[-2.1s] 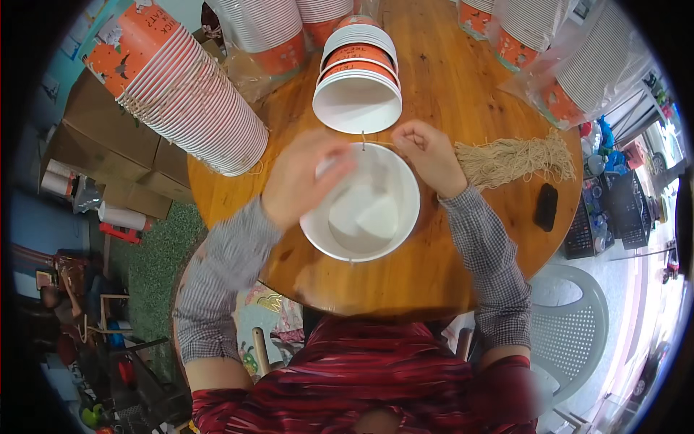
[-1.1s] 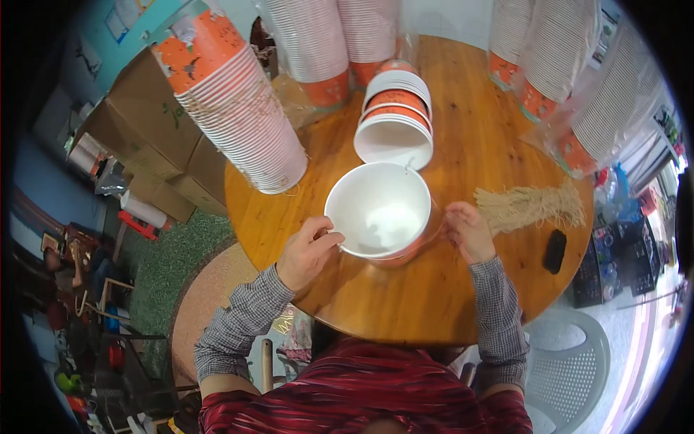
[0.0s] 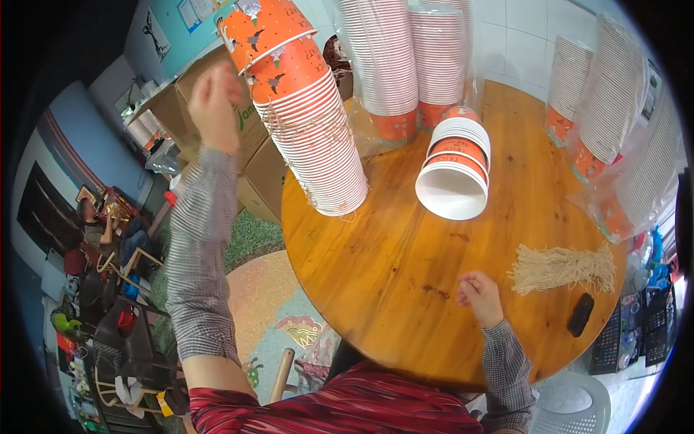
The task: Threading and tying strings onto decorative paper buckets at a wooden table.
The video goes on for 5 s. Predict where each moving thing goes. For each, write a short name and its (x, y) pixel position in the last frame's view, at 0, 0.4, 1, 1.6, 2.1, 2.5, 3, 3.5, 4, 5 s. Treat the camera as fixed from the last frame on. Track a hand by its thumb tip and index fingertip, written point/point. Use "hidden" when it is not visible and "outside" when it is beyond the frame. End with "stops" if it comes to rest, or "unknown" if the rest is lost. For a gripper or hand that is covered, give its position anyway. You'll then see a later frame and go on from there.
orange Halloween paper bucket: (264, 27) (281, 48) (288, 55) (283, 62) stops
left hand: (219, 70)/(229, 64) (248, 12)/(241, 1) (255, 42)/(253, 27) (305, 194)/(304, 172) (324, 180)/(309, 155) (422, 241)/(426, 230) (436, 250)/(441, 245) (423, 195)/(416, 193) (437, 206)/(430, 208) (434, 208)/(431, 200)

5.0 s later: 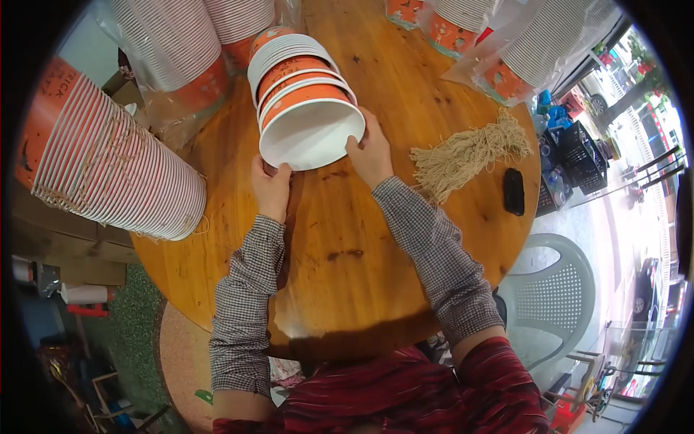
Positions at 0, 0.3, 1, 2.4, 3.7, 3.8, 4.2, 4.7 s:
orange Halloween paper bucket: (310, 129) (291, 154) (324, 168) (298, 177) (297, 180) (296, 180) (287, 186) (271, 196)
left hand: (286, 160)/(278, 152) (260, 175)/(253, 167) (353, 216)/(356, 198) (339, 222)/(338, 218) (338, 224)/(329, 199) (339, 225)/(333, 203) (332, 223)/(330, 214) (358, 227)/(359, 220)
right hand: (351, 135)/(356, 116) (349, 196)/(336, 161) (435, 150)/(434, 147) (355, 221)/(354, 215) (351, 215)/(352, 207) (351, 215)/(352, 209) (347, 219)/(345, 210) (349, 221)/(341, 208)

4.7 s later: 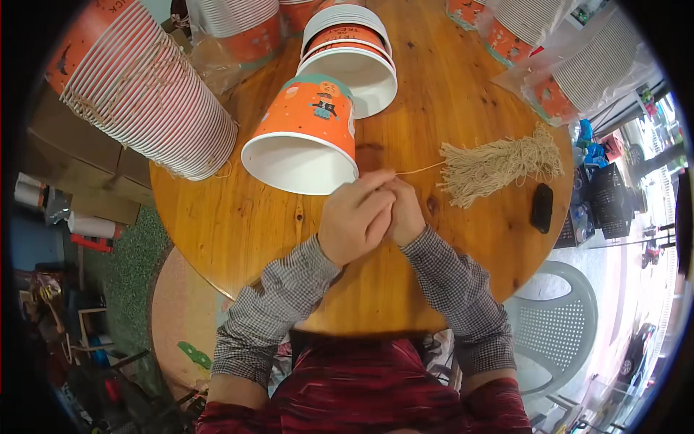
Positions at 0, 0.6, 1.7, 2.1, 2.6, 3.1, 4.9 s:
piece of jute string: (410, 171) (429, 173) (400, 163) (383, 179) (375, 186) (369, 176) (375, 184)
left hand: (382, 200)/(385, 192) (372, 181)/(377, 174) (367, 180)/(368, 181) (369, 186)/(371, 180) (367, 193)/(370, 186) (372, 194)/(376, 182) (366, 189)/(367, 186)
right hand: (374, 194)/(368, 178) (392, 191)/(389, 182) (388, 185)/(384, 166) (393, 180)/(393, 175) (382, 196)/(384, 191) (384, 185)/(381, 190) (381, 197)/(382, 190)

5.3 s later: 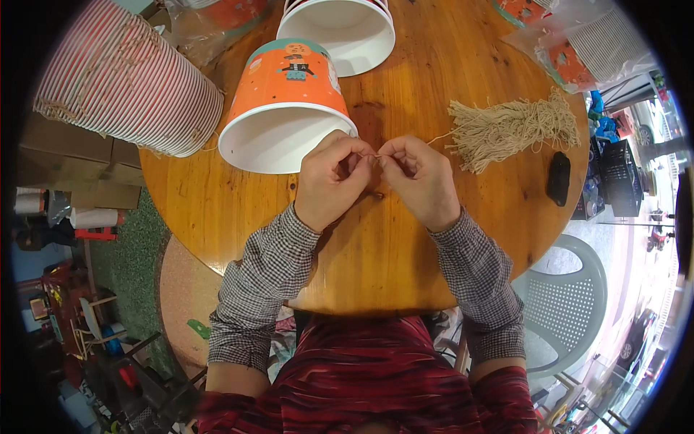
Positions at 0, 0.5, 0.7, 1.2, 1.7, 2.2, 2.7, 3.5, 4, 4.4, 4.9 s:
orange Halloween paper bucket: (287, 106) (294, 107) (300, 107) (303, 106) (298, 106) (289, 108) (286, 110) (355, 87) (366, 92) (366, 94) (377, 101)
piece of jute string: (377, 156) (373, 159) (373, 156) (371, 160) (369, 160) (367, 162) (362, 171) (361, 216) (405, 178) (391, 186) (372, 186)
left hand: (364, 160)/(369, 154) (364, 160)/(368, 159) (362, 150)/(370, 155) (361, 148)/(370, 152) (355, 140)/(363, 146) (335, 132)/(337, 136) (352, 160)/(367, 163) (370, 161)/(377, 164) (367, 173)/(395, 208) (377, 196)/(378, 202) (305, 159)/(332, 196)
right hand: (385, 162)/(386, 153) (382, 163)/(384, 154) (382, 160)/(380, 154) (378, 161)/(380, 155) (381, 161)/(381, 167) (382, 171)/(381, 176) (369, 192)/(369, 193) (369, 287)/(367, 287) (437, 150)/(422, 125) (401, 181)/(399, 171) (391, 193)/(392, 193)

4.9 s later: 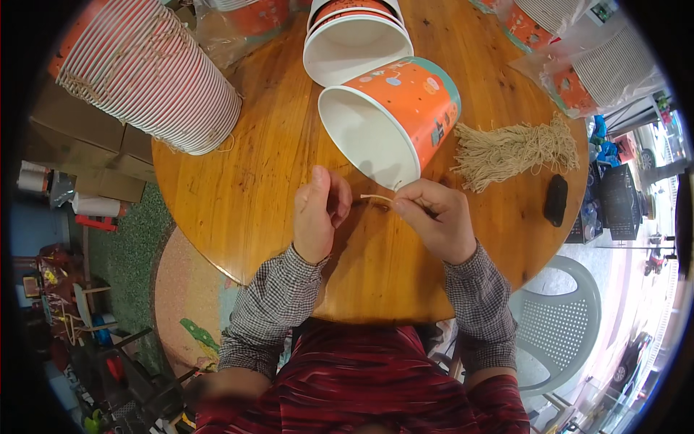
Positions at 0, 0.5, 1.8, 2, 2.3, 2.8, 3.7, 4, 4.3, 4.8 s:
orange Halloween paper bucket: (390, 119) (397, 122) (364, 120) (365, 120) (369, 123) (376, 131) (373, 127) (374, 128) (373, 130) (379, 132)
piece of jute string: (381, 197) (381, 203) (387, 183) (387, 180) (396, 179) (379, 205) (383, 209) (384, 202) (381, 209) (387, 203)
left hand: (320, 167)/(342, 204) (369, 196)/(367, 201) (375, 186)/(382, 171) (377, 190)/(383, 163) (365, 193)/(352, 165) (363, 198)/(356, 208) (382, 210)/(374, 204) (363, 220)/(360, 208) (379, 211)/(369, 210) (382, 208)/(380, 204)
right hand: (398, 205)/(399, 205) (396, 208)/(398, 207) (402, 193)/(401, 187) (401, 192)/(402, 185) (412, 192)/(415, 185) (388, 214)/(391, 205) (392, 216)/(389, 212) (403, 206)/(400, 201) (389, 222)/(389, 212) (396, 208)/(396, 202)

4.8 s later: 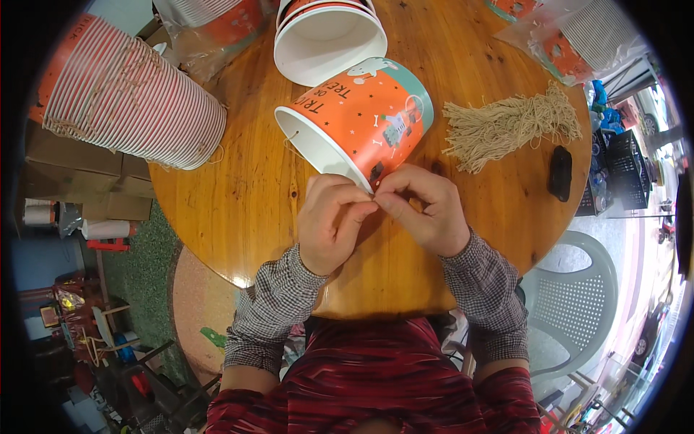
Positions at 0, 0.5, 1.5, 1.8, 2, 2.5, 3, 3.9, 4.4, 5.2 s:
orange Halloween paper bucket: (356, 124) (347, 103) (366, 103) (366, 104) (361, 106) (360, 108) (368, 110) (372, 107) (364, 105) (358, 117)
piece of jute string: (373, 196) (368, 176) (396, 161) (395, 161) (400, 165) (394, 171) (395, 187) (394, 193) (391, 190) (376, 179)
left hand: (369, 202)/(365, 198) (340, 183)/(323, 154) (396, 170)/(385, 134) (396, 172)/(385, 135) (395, 177)/(395, 147) (383, 166)/(387, 157) (383, 166)/(388, 157) (378, 166)/(387, 140) (384, 165)/(388, 160) (381, 196)/(382, 191)
right hand: (382, 201)/(382, 195) (389, 179)/(390, 171) (408, 168)/(411, 160) (406, 169)/(410, 160) (408, 168)/(411, 159) (402, 170)/(404, 165) (399, 170)/(401, 168) (408, 165)/(405, 166) (403, 171)/(407, 170) (392, 192)/(379, 172)

